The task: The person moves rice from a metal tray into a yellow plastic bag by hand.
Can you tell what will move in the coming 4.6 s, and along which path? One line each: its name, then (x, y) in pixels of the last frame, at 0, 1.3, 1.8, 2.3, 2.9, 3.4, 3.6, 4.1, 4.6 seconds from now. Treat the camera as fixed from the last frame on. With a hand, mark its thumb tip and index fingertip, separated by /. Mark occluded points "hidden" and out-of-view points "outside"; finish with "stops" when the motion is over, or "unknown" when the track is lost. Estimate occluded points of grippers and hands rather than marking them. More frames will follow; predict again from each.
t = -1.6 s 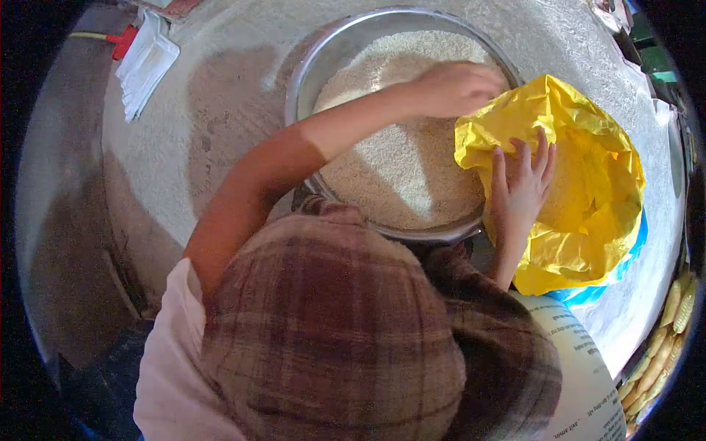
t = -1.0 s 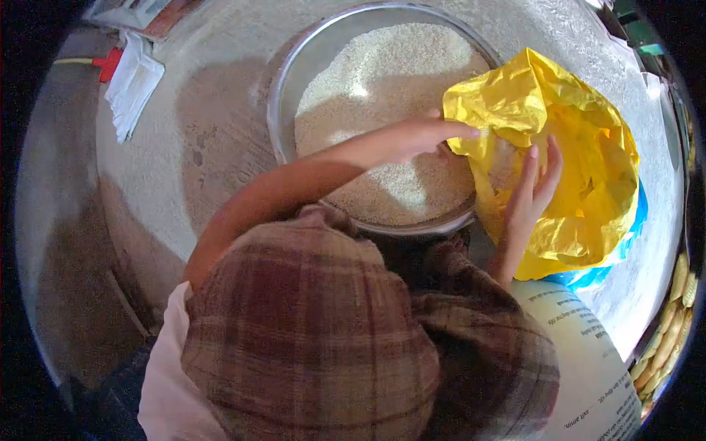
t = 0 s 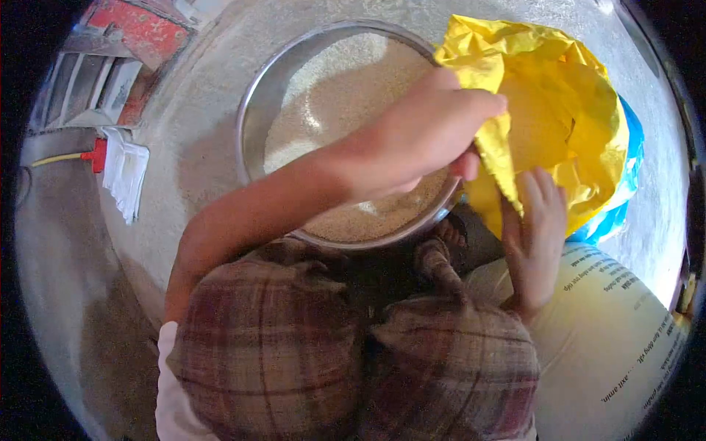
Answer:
yellow plastic bag: (541, 127) (520, 150) (507, 149) (515, 146) (511, 145) (516, 149) (518, 150) (530, 154) (543, 150)
left hand: (505, 107)/(503, 120) (418, 130)/(414, 142) (433, 126)/(407, 64) (437, 229)/(483, 196) (461, 235)/(478, 225) (482, 127)/(471, 66) (482, 112)/(435, 51) (481, 114)/(473, 111) (513, 107)/(515, 103)
right hand: (504, 217)/(520, 193) (564, 279)/(564, 277) (534, 223)/(549, 192) (477, 164)/(499, 132) (588, 150)/(560, 115) (478, 136)/(479, 139) (485, 135)/(491, 138) (483, 139)/(494, 139) (517, 146)/(516, 153)

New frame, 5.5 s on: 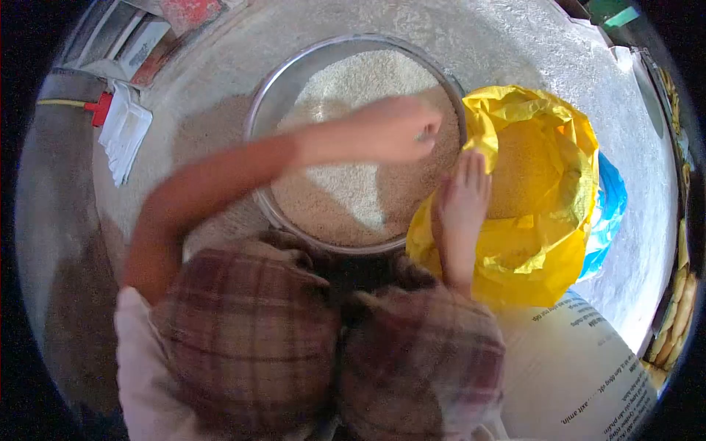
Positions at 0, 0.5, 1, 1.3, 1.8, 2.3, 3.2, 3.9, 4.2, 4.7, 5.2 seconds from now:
white rice: (362, 154) (362, 154) (362, 154) (347, 150) (356, 130) (490, 173) (346, 161) (505, 154) (337, 151) (347, 156) (437, 123)
left hand: (422, 144)/(429, 136) (435, 152)/(463, 146) (342, 110)/(344, 93) (327, 118)/(327, 115) (344, 102)/(368, 99) (504, 125)/(503, 130) (341, 131)/(357, 133) (511, 110)/(512, 122) (358, 76)/(360, 65) (338, 133)/(345, 130) (431, 99)/(457, 104)
right hand: (445, 179)/(461, 154) (444, 176)/(458, 157) (369, 119)/(389, 100) (369, 131)/(378, 119) (392, 116)/(374, 106) (554, 182)/(545, 164) (377, 139)/(371, 133) (556, 152)/(542, 131) (456, 147)/(460, 126) (368, 136)/(370, 130) (480, 125)/(457, 99)

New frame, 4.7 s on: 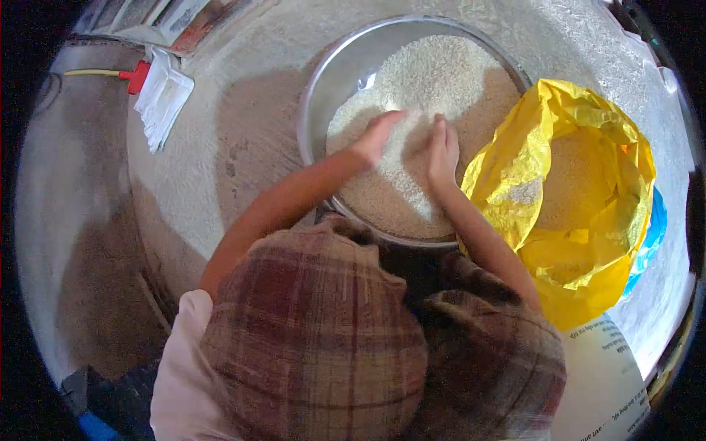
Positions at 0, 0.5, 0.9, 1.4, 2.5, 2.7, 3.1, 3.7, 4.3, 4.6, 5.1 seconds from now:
white rice: (413, 141) (522, 122) (417, 144) (413, 147) (418, 143) (420, 138) (418, 139) (421, 146) (416, 135) (415, 133) (446, 132)
left hand: (406, 115)/(412, 114) (520, 97)/(545, 107) (444, 77)/(443, 71) (394, 126)/(391, 126) (478, 70)/(484, 57) (458, 107)/(467, 87) (445, 111)/(450, 90) (429, 143)/(425, 132) (407, 126)/(402, 121) (392, 101)/(391, 103) (422, 101)/(450, 106)
right hand: (440, 123)/(438, 117) (564, 134)/(543, 102) (595, 206)/(591, 182) (436, 132)/(440, 127) (604, 207)/(605, 187) (579, 171)/(577, 151) (515, 138)/(538, 122) (518, 164)/(529, 147) (434, 104)/(449, 104) (435, 117)/(447, 116) (476, 126)/(455, 107)

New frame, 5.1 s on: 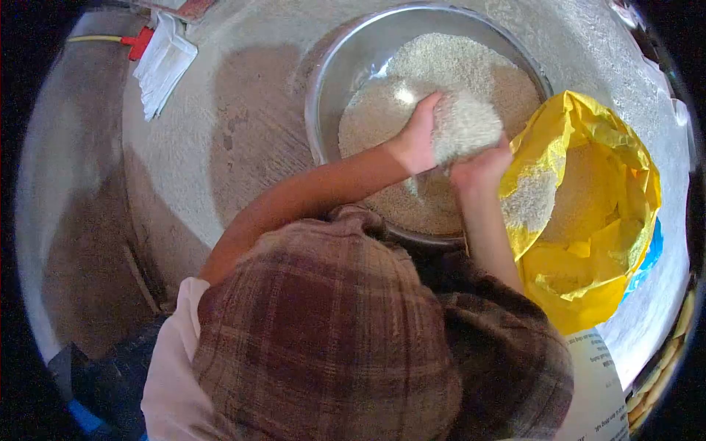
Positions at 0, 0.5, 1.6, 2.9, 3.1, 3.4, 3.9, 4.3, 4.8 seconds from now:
white rice: (466, 127) (539, 192) (468, 138) (423, 143) (443, 142) (553, 139) (433, 131) stops
left hand: (446, 92)/(474, 101) (591, 151)/(588, 150) (458, 106)/(483, 115) (430, 115)/(443, 119) (443, 115)/(466, 119) (566, 112)/(585, 125) (440, 82)/(438, 76) (474, 154)/(470, 149) (502, 147)/(497, 152)
right hand: (498, 126)/(479, 103) (623, 240)/(627, 225) (503, 130)/(485, 111) (461, 123)/(446, 113) (490, 128)/(464, 109) (600, 152)/(586, 118) (571, 167)/(576, 150) (579, 203)/(584, 189) (464, 256)/(493, 213)

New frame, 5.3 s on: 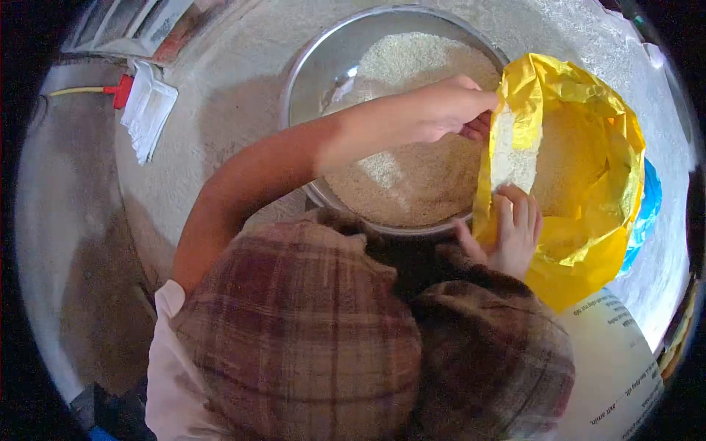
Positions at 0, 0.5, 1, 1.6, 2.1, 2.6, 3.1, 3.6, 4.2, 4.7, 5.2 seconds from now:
yellow plastic bag: (563, 179) (584, 189) (580, 182) (587, 186) (592, 191) (582, 186) (551, 180) (545, 168) stops
white rice: (408, 132) (408, 132) (408, 132) (408, 132) (408, 132) (408, 132) (408, 132) (408, 132) (388, 135) (406, 91) (566, 161)
left hand: (501, 107)/(501, 121) (551, 129)/(540, 147) (532, 90)/(526, 99) (556, 77)/(553, 77) (583, 90)/(581, 94) (556, 66)/(557, 59) (489, 173)/(515, 165) (377, 94)/(372, 79) (386, 109)/(394, 112) (391, 61)/(416, 60) (591, 119)/(589, 129)
right hand: (471, 220)/(494, 201) (572, 254)/(578, 249) (566, 251)/(569, 248) (543, 254)/(550, 235) (542, 252)/(549, 243) (543, 247)/(551, 237) (456, 217)/(473, 201) (395, 84)/(397, 85) (409, 109)/(412, 104) (444, 81)/(418, 64) (634, 149)/(619, 127)

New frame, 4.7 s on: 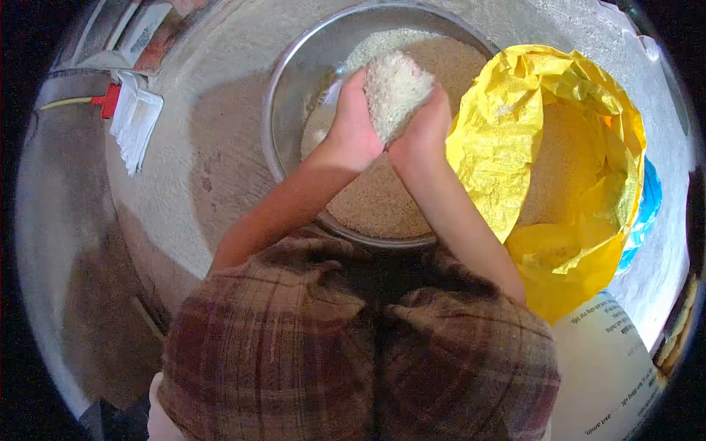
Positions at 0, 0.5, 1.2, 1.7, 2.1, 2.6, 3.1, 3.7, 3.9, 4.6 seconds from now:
yellow plastic bag: (549, 179) (549, 179) (569, 183) (571, 186) (573, 183) (571, 185) (570, 186) (568, 185) (564, 183) (565, 179)
white rice: (395, 95) (570, 176) (401, 109) (404, 131) (411, 142) (411, 130) (403, 134) stops
left hand: (378, 66)/(406, 63) (599, 133)/(595, 142) (558, 130)/(551, 168) (442, 202)/(457, 180) (486, 121)/(497, 96) (427, 183)/(430, 162) (434, 202)/(443, 184) (421, 146)/(427, 127) (409, 142)/(406, 132) (432, 114)/(425, 102)
right hand: (437, 84)/(408, 66) (641, 162)/(625, 135) (542, 167)/(556, 149) (564, 170)/(570, 156) (549, 165)/(561, 153) (549, 166)/(557, 152) (556, 167)/(563, 152) (493, 165)/(530, 137) (483, 170)/(531, 120) (507, 147)/(533, 118)

